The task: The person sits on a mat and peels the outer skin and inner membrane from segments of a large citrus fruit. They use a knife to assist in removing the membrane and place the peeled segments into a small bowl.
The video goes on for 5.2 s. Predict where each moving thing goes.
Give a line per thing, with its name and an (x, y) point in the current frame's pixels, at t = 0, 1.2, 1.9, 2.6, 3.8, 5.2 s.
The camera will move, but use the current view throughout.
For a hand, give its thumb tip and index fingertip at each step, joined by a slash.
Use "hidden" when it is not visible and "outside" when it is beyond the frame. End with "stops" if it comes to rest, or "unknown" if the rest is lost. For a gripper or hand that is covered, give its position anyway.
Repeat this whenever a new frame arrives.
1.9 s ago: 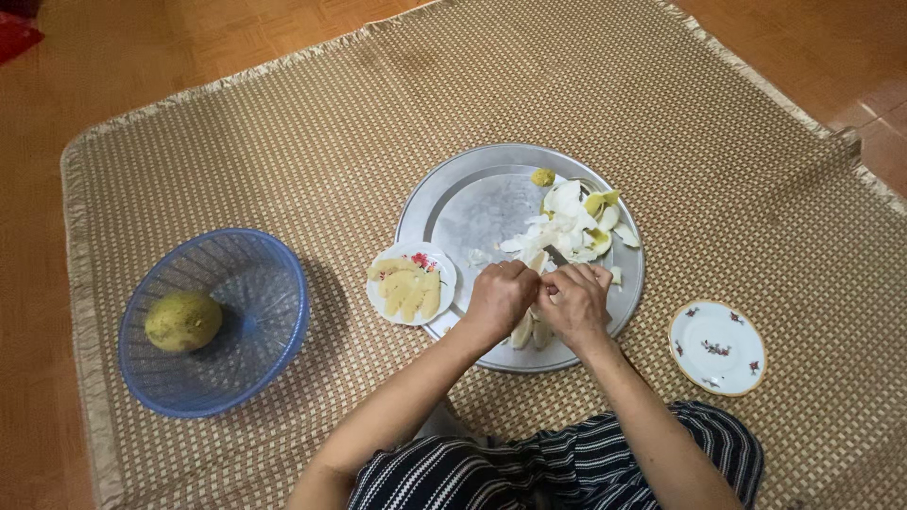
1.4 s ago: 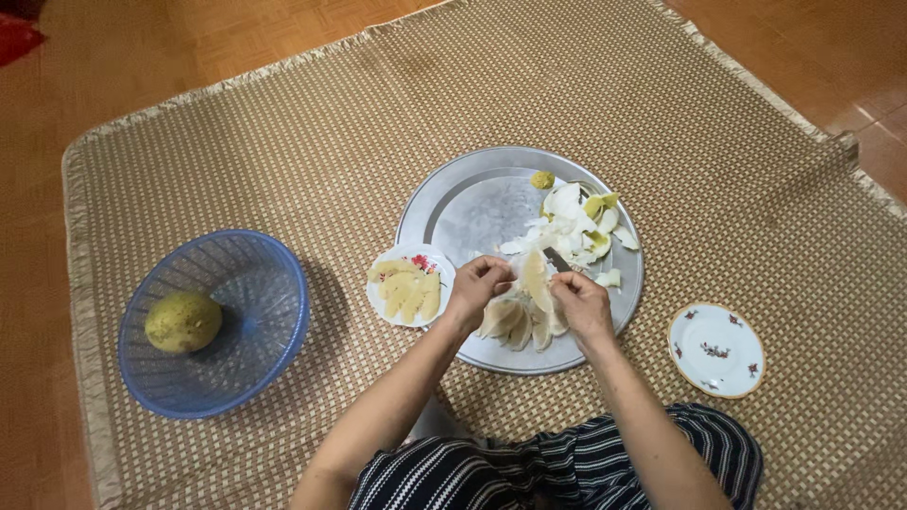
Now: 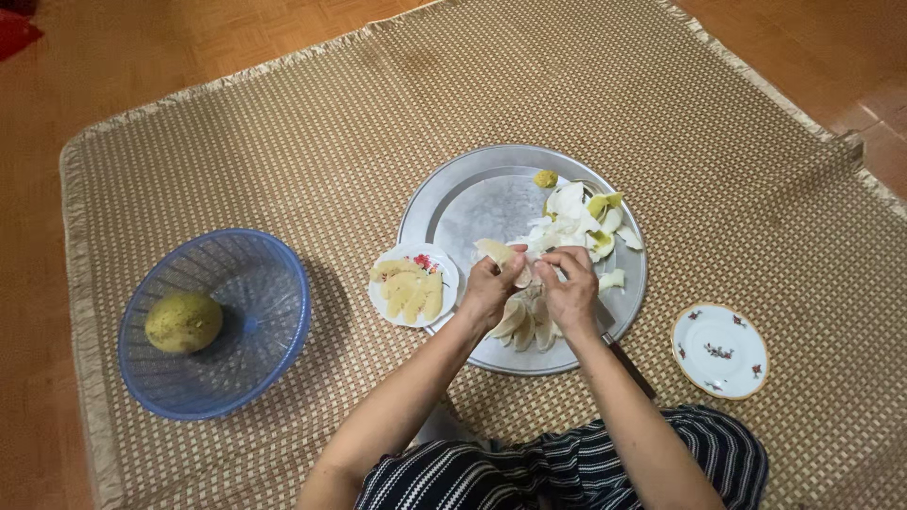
pale yellow pomelo segment: (505, 259) (519, 270) (528, 277) (538, 269) (523, 276) (523, 263)
left hand: (518, 258)/(523, 250) (520, 270)/(533, 263) (534, 284)/(541, 265) (536, 265)/(548, 253) (513, 261)/(511, 249) (518, 257)/(518, 253)
right hand: (538, 266)/(544, 259) (574, 246)/(577, 243) (538, 276)/(535, 275) (556, 261)/(549, 264) (566, 254)/(565, 252) (541, 259)/(535, 251)

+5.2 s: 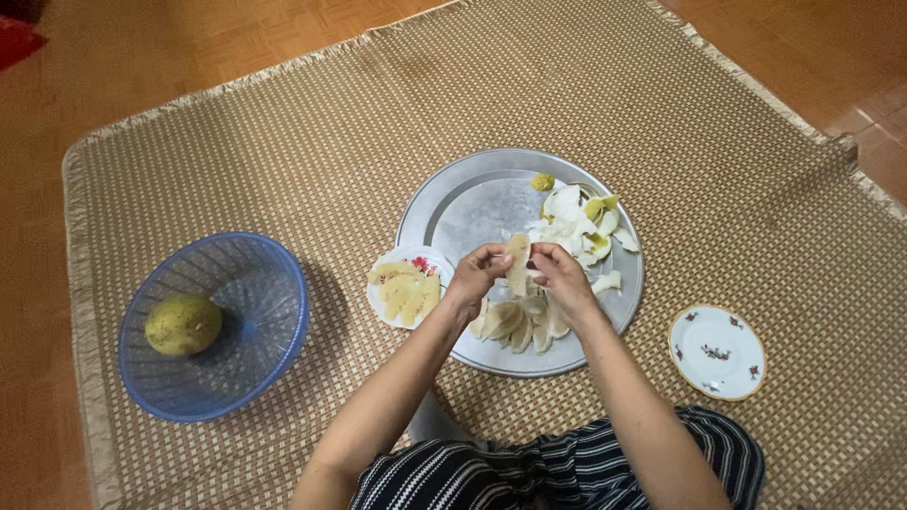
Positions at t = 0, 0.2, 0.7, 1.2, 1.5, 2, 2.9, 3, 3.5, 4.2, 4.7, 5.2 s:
left hand: (512, 258)/(512, 253) (507, 258)/(507, 253) (510, 263)/(511, 254) (508, 259)/(511, 258) (507, 259)/(511, 256) (513, 264)/(516, 263) (503, 259)/(505, 252) (505, 259)/(507, 252) (515, 265)/(515, 243) (514, 263)/(530, 257) (509, 258)/(523, 254) (519, 262)/(530, 259)
right hand: (535, 259)/(528, 252) (520, 267)/(521, 263) (529, 255)/(528, 250) (547, 260)/(543, 252) (545, 254)/(543, 244) (549, 268)/(539, 257) (530, 272)/(536, 266) (536, 270)/(552, 246) (532, 258)/(533, 237) (544, 269)/(541, 268) (536, 267)/(537, 251) (548, 264)/(540, 256)

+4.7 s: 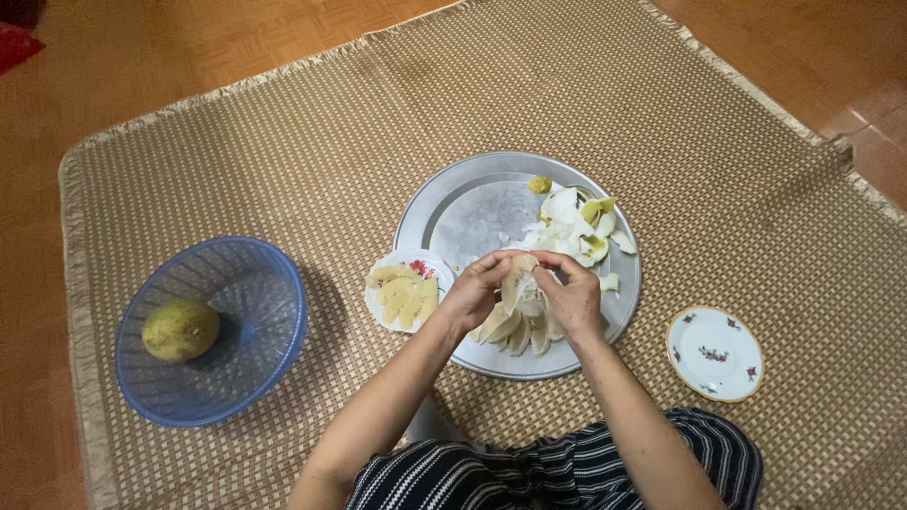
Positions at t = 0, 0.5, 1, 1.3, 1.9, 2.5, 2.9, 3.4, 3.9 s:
pale yellow pomelo segment: (517, 279) (523, 282) (520, 271) (518, 279) (504, 277) (508, 273) (507, 261) (508, 268) (508, 277)
left hand: (507, 261)/(520, 257) (517, 265)/(528, 262) (514, 265)/(519, 257) (514, 270)/(521, 264) (495, 260)/(504, 256) (498, 261)/(507, 255) (524, 265)/(522, 243) (509, 252)/(510, 239) (502, 250)/(506, 243)
right hand: (534, 270)/(534, 254) (545, 267)/(538, 259) (535, 265)/(530, 265) (537, 273)/(532, 273) (550, 257)/(549, 252) (522, 264)/(521, 255) (518, 265)/(528, 255) (516, 262)/(517, 249) (524, 256)/(519, 260)

